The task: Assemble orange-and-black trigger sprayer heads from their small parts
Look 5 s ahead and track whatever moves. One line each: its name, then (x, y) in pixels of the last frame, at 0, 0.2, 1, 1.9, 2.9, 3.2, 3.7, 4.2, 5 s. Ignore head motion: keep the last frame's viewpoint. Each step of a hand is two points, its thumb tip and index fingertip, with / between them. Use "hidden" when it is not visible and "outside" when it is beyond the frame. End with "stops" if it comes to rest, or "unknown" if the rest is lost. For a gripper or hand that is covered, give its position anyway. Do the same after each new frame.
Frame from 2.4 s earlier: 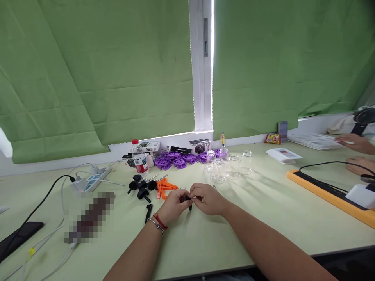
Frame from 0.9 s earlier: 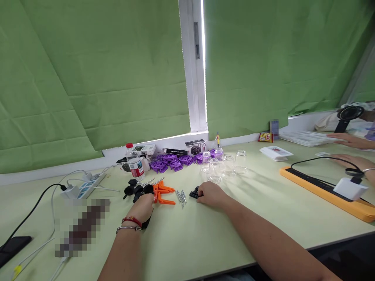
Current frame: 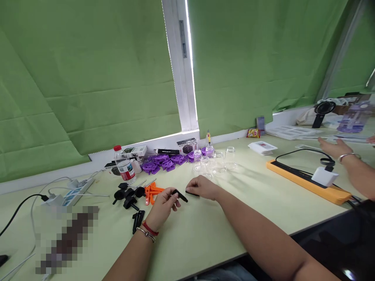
black L-shaped plastic nozzle piece: (180, 195) (179, 200) (181, 207) (182, 208) (182, 207) stops
small silver metal pin: hidden hidden hidden hidden hidden (203, 186) (200, 185) (195, 183) (186, 181)
left hand: (180, 193)/(180, 196) (178, 194)/(177, 200) (183, 201)/(179, 206) stops
right hand: (189, 189)/(188, 191) (197, 183)/(194, 184) (197, 188)/(193, 188) (196, 188)/(193, 189) (184, 198)/(180, 201) (202, 178)/(201, 183) (206, 189)/(204, 189) (204, 190)/(203, 189) (187, 185)/(184, 180)

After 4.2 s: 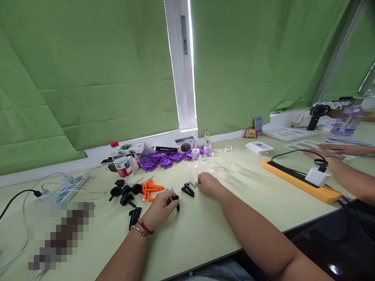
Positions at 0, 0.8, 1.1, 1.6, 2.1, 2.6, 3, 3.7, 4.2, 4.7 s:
black L-shaped plastic nozzle piece: (177, 203) (177, 203) (177, 205) (178, 211) (150, 218) (142, 222) (142, 222) hidden hidden hidden
black L-shaped plastic nozzle piece: hidden hidden hidden hidden hidden hidden hidden (183, 190) (179, 197) (174, 203)
small silver metal pin: (193, 181) (184, 179) (174, 190) (178, 198) hidden hidden hidden hidden hidden hidden
left hand: (179, 200)/(178, 203) (180, 200)/(178, 203) (179, 200)/(179, 203) (180, 202)/(179, 207) (157, 207)/(154, 212) (149, 207)/(148, 211) (144, 208)/(146, 209) (156, 195)/(157, 194) (177, 191)/(176, 192) (180, 199)/(178, 199)
right hand: (201, 188)/(200, 187) (185, 183)/(182, 178) (178, 194)/(173, 189) (179, 201)/(179, 205) (192, 174)/(192, 178) (194, 179)/(193, 182) (191, 191)/(191, 192) (188, 194)/(190, 196) (189, 182)/(187, 185) (193, 186)/(189, 186)

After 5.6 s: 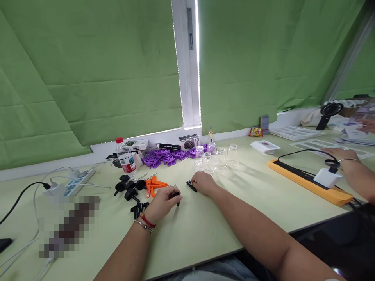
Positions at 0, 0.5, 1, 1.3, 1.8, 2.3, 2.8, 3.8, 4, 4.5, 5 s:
black L-shaped plastic nozzle piece: (177, 198) (177, 198) (178, 198) (181, 198) (181, 198) (181, 198) (181, 200) (176, 205) (164, 212) (153, 215) (148, 216)
small silver metal pin: hidden hidden hidden hidden hidden (198, 181) (193, 184) (181, 191) hidden hidden hidden
left hand: (183, 196)/(181, 198) (183, 196)/(182, 199) (184, 198)/(183, 197) (185, 197)/(185, 196) (185, 197)/(184, 197) (185, 197)/(185, 195) (185, 197)/(181, 192) (182, 198)/(177, 196) (170, 202)/(166, 202) (156, 205)/(155, 207) (150, 203)/(152, 205)
right hand: (194, 182)/(193, 185) (194, 182)/(193, 186) (194, 178)/(192, 181) (185, 189)/(181, 192) (189, 181)/(185, 184) (201, 185)/(199, 181) (200, 179)/(194, 173) (184, 194)/(179, 193) (193, 176)/(190, 177) (195, 185)/(192, 186) (193, 184)/(191, 189)

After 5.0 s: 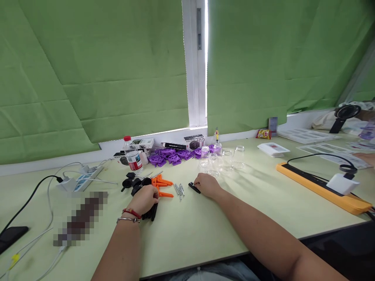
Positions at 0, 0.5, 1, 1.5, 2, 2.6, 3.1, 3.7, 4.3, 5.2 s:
black L-shaped plastic nozzle piece: (194, 188) (194, 188) (194, 188) (192, 184) (185, 189) (185, 199) stops
small silver metal pin: hidden hidden hidden hidden hidden hidden hidden (199, 180) (188, 184) (188, 188)
left hand: (156, 201)/(157, 202) (158, 192)/(159, 195) (167, 188)/(167, 193) (167, 186)/(168, 191) (181, 189)/(180, 178) (191, 198)/(189, 198) (190, 198)/(187, 195) (190, 199)/(188, 196) (189, 199)/(190, 195) (189, 196)/(190, 193)
right hand: (198, 184)/(196, 188) (197, 185)/(196, 186) (197, 185)/(197, 187) (194, 185)/(194, 188) (186, 191)/(186, 190) (185, 193)/(184, 193) (193, 178)/(188, 179) (201, 180)/(196, 176) (186, 188)/(181, 183) (187, 191)/(179, 190)

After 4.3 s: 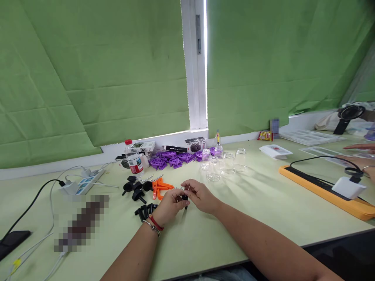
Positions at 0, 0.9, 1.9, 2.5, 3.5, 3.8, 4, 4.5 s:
black L-shaped plastic nozzle piece: (186, 201) (185, 201) (177, 214) (171, 212) (170, 212) hidden hidden hidden
left hand: (190, 203)/(191, 199) (190, 200)/(191, 197) (183, 203)/(177, 202) (173, 204)/(172, 204) (150, 225)/(156, 206) (158, 227)/(161, 206) (167, 237)/(166, 210) (206, 233)/(192, 207)
right hand: (187, 192)/(182, 187) (188, 195)/(180, 194) (190, 193)/(184, 189) (190, 196)/(185, 195) (173, 221)/(165, 206) (168, 235)/(163, 210) (171, 239)/(165, 212) (203, 235)/(191, 209)

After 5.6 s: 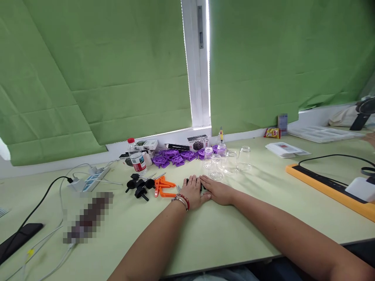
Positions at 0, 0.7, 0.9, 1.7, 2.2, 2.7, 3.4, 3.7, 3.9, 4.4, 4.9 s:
black sprayer body with metal rod: (150, 184) (150, 183) (150, 182) (141, 177) (169, 177) (169, 180) (175, 185) (174, 188) (173, 189) (167, 195) (165, 193)
orange plastic trigger lever: (168, 195) (168, 195) (168, 195) (166, 186) (198, 163) (195, 166) (182, 182) (181, 182) (178, 184) (172, 191) (173, 189)
left hand: (210, 194)/(200, 178) (157, 176)/(158, 173) (149, 185)/(151, 181) (144, 178)/(143, 174) (167, 181)/(170, 175) (166, 184)/(169, 179) (174, 186)/(171, 178) (178, 192)/(172, 174) (173, 191)/(175, 176) (149, 209)/(175, 180) (146, 197)/(172, 179)
right hand: (205, 194)/(198, 180) (204, 193)/(200, 178) (203, 190)/(196, 177) (170, 188)/(165, 186) (201, 168)/(201, 162) (198, 172)/(196, 170) (187, 185)/(184, 181) (186, 186)/(182, 181) (185, 187)/(181, 184) (181, 193)/(176, 189) (185, 190)/(181, 185)

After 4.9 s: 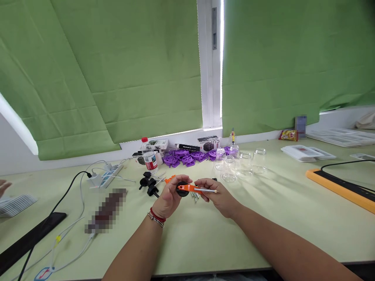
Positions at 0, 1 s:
left hand: (165, 194)/(187, 177) (185, 182)/(186, 176)
right hand: (200, 189)/(196, 185) (209, 176)/(204, 172)

